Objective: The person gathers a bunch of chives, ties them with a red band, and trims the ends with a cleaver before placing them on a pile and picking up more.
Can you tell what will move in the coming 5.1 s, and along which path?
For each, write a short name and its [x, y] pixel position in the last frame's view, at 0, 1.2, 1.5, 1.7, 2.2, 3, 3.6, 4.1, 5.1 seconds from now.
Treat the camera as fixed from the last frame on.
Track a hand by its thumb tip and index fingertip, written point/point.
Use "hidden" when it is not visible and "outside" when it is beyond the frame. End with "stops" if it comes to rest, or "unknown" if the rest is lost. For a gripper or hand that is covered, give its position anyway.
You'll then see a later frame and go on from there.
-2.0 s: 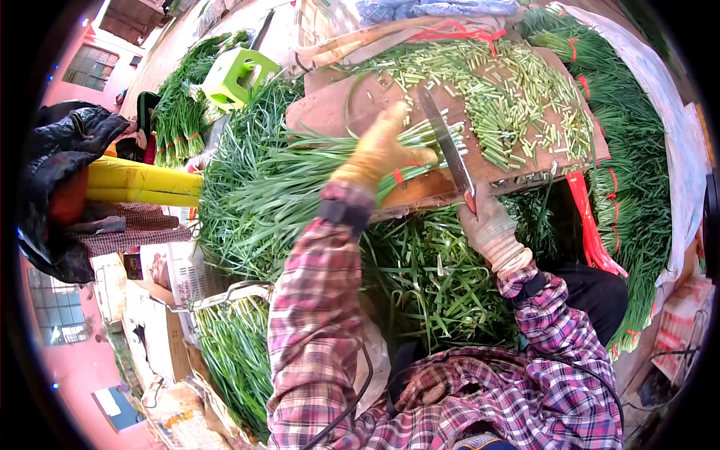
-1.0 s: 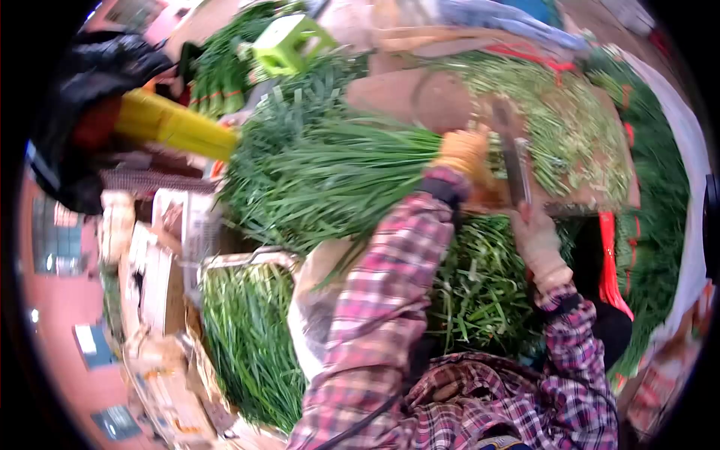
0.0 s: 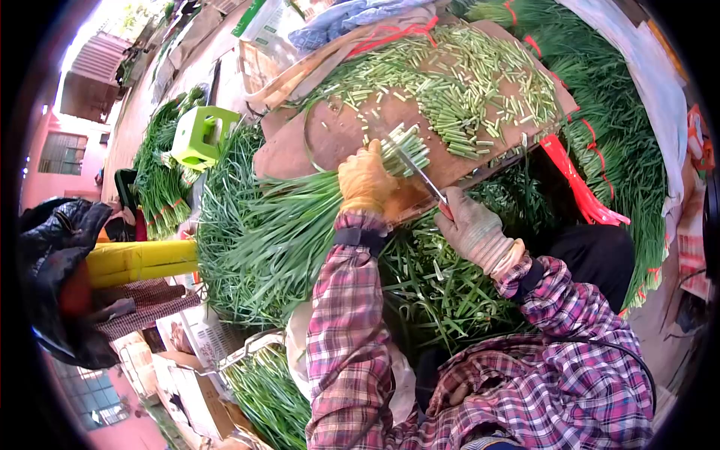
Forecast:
bunch of chives tied with red band: [315, 205] [303, 213] [306, 210] [306, 208] [308, 211] [306, 206] stops
cleaver with wooden handle: [420, 174] [408, 168] [409, 168] [408, 169] [411, 168] [411, 166] [413, 172] [469, 138] [470, 126]
left hand: [397, 178]/[374, 146] [396, 185]/[365, 135] [394, 183]/[371, 143] [396, 182]/[370, 142] [396, 182]/[370, 141] [398, 168]/[367, 140] [401, 177]/[374, 146] [394, 165]/[368, 143] [393, 162]/[370, 143]
right hand: [439, 210]/[451, 197] [436, 209]/[447, 199] [438, 211]/[448, 202] [438, 213]/[448, 204] [441, 211]/[451, 202] [440, 209]/[451, 196] [439, 216]/[449, 199] [470, 163]/[483, 157] [398, 154]/[401, 159]

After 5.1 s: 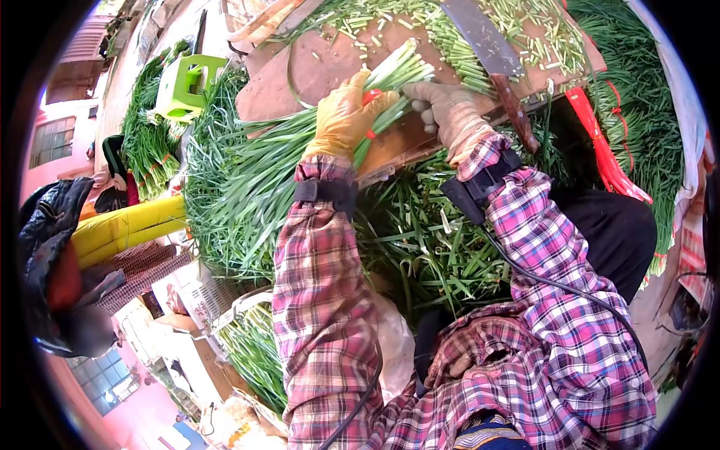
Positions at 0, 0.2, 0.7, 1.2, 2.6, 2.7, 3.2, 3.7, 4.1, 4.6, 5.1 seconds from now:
bunch of chives tied with red band: [290, 146] [291, 146] [291, 141] [297, 144] [310, 147] [311, 147] [308, 146] [296, 146] [299, 147] [301, 162] outside
cleaver with wooden handle: [493, 58] [493, 58] [493, 58] [494, 51] [409, 94] [407, 91] [396, 80] [378, 66] [449, 35] [465, 74] [465, 74]
left hand: [397, 93]/[368, 72] [396, 97]/[365, 72] [401, 106]/[366, 69] [404, 117]/[370, 74] [388, 103]/[374, 84] [389, 103]/[372, 83] [385, 95]/[375, 85] [385, 93]/[378, 87] [403, 143]/[379, 82] [324, 163]/[267, 98] outside
right hand: [403, 84]/[406, 91] [414, 79]/[418, 85] [420, 73]/[425, 81] [501, 99]/[511, 72] [446, 147]/[465, 136] [446, 145]/[465, 135] [428, 120]/[448, 110] [414, 98]/[422, 91] [481, 43]/[487, 32] [432, 131]/[429, 99] unknown

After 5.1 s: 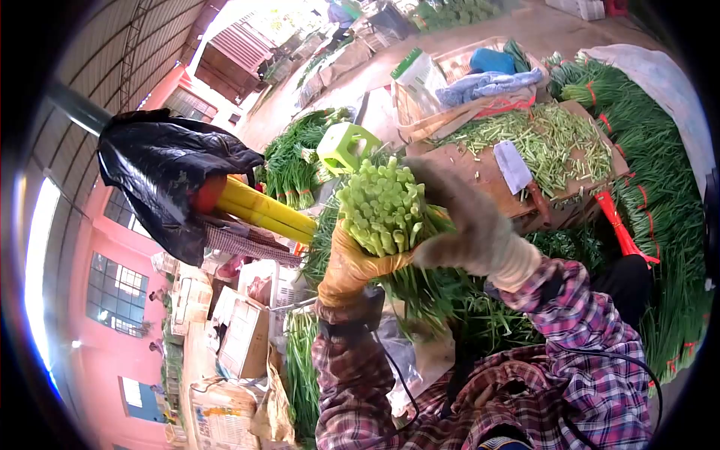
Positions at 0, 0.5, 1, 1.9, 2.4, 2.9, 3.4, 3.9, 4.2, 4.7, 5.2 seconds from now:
bunch of chives tied with red band: [399, 231] [492, 314] [495, 318] [476, 339] [476, 333] [466, 338] [464, 335] [459, 324] [460, 328] [467, 328] [501, 335]
left hand: [412, 253]/[385, 186] [465, 320]/[468, 220] [484, 315]/[493, 233] [477, 338]/[488, 250] [478, 332]/[481, 243] [472, 341]/[476, 260] [470, 338]/[473, 254] [442, 338]/[443, 254] [445, 347]/[452, 264] [463, 348]/[456, 261] [467, 333]/[455, 231]
right hand: [417, 253]/[414, 162] [511, 262]/[514, 233] [516, 266]/[503, 262] [498, 316]/[494, 290] [509, 296]/[501, 287] [501, 308]/[485, 304] [490, 311]/[487, 302] [686, 196]/[686, 168] [476, 328]/[475, 277] [494, 290]/[475, 260] [486, 369]/[516, 249]

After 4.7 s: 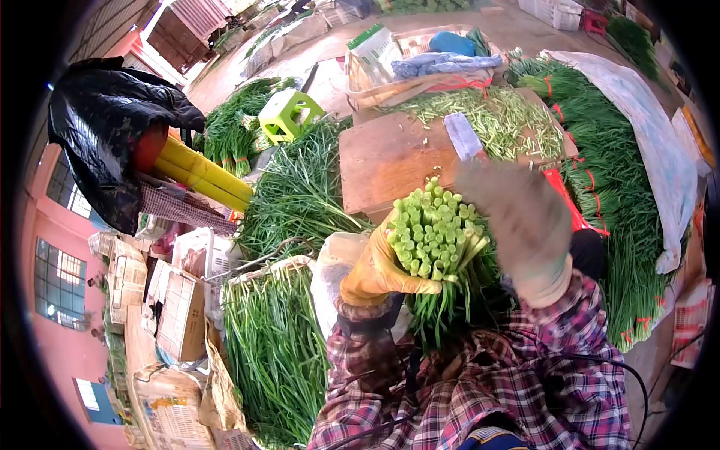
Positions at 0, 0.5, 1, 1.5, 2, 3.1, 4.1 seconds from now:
bunch of chives tied with red band: [447, 264] [465, 266] [639, 164] [650, 266] [613, 295] [620, 276] [624, 287]
left hand: [443, 288]/[431, 192] [455, 261]/[429, 162] [513, 229]/[502, 184] [526, 242]/[519, 224] [533, 243]/[530, 228] [588, 198]/[594, 185] [628, 246]/[626, 248]
right hand: [490, 201]/[474, 164] [482, 300]/[502, 171] [673, 174]/[662, 155] [671, 308]/[668, 293] [624, 329]/[620, 332] [633, 247]/[635, 247] [618, 316]/[643, 307]

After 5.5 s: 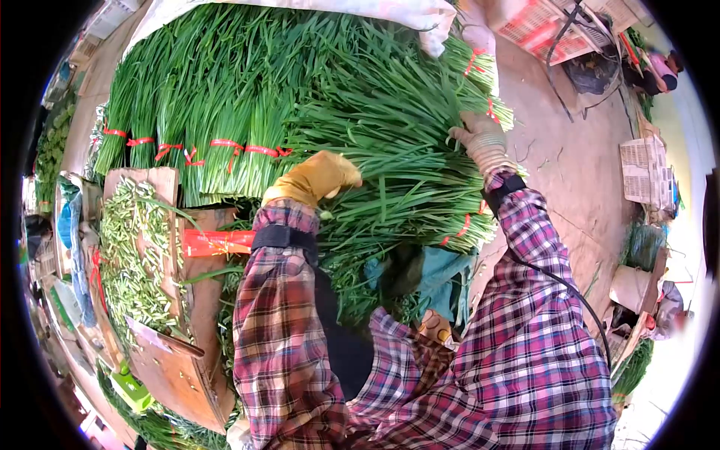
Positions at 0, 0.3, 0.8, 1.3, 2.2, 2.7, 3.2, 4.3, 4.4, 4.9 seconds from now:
single loose chive leaf: hidden hidden hidden hidden [311, 140] [307, 122] [290, 127] [321, 126] [326, 128] [344, 134]
left hand: [356, 178]/[359, 173] [369, 166]/[365, 175] [373, 141]/[371, 153] [333, 131]/[328, 132] [350, 118]/[359, 121] [346, 119]/[360, 127] [322, 116]/[339, 124] [361, 155]/[355, 153] [371, 163]/[363, 161] [392, 175]/[391, 180]
right hand: [452, 125]/[459, 113] [461, 119]/[467, 110] [474, 156]/[473, 151] [481, 162]/[477, 154] [449, 148]/[446, 140] [451, 143]/[453, 130] [446, 145]/[454, 133] [438, 144]/[438, 131] [426, 149]/[424, 136] [430, 170]/[425, 156]

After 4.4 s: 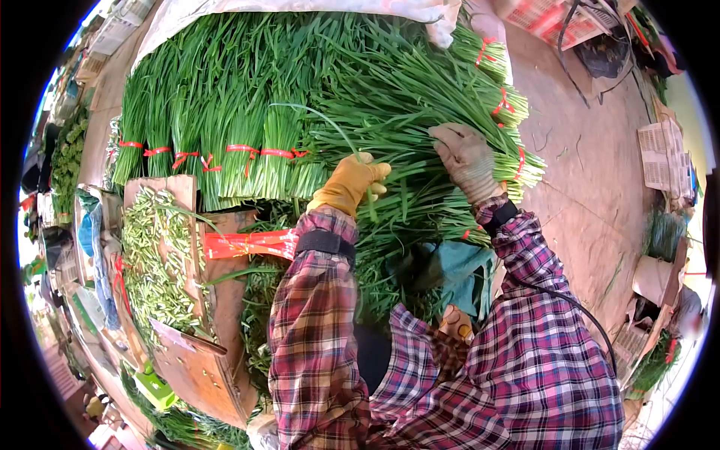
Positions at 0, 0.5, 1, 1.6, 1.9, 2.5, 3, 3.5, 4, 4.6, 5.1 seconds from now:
bunch of chives tied with red band: [430, 148] [437, 146] [437, 146] [445, 144] stops
single loose chive leaf: [338, 128] [354, 133] [354, 125] [412, 132] [409, 131] [408, 123] [398, 123] [400, 126] [399, 126] [401, 129] [407, 127]
left hand: [384, 160]/[376, 159] [405, 171]/[405, 176] [387, 166]/[382, 160] [399, 175]/[395, 175] [393, 175]/[388, 174] [390, 169]/[385, 164] [385, 159]/[377, 151] [390, 163]/[380, 157] [389, 164]/[380, 157] [386, 175]/[376, 169] [386, 177]/[373, 168]
right hand: [439, 144]/[436, 130] [444, 165]/[439, 150] [446, 163]/[443, 152] [485, 156]/[482, 146] [472, 153]/[466, 145] [479, 164]/[470, 150] [495, 154]/[491, 142] [495, 147]/[494, 139] [497, 154]/[488, 143] [506, 143]/[504, 132] [516, 142]/[515, 140]

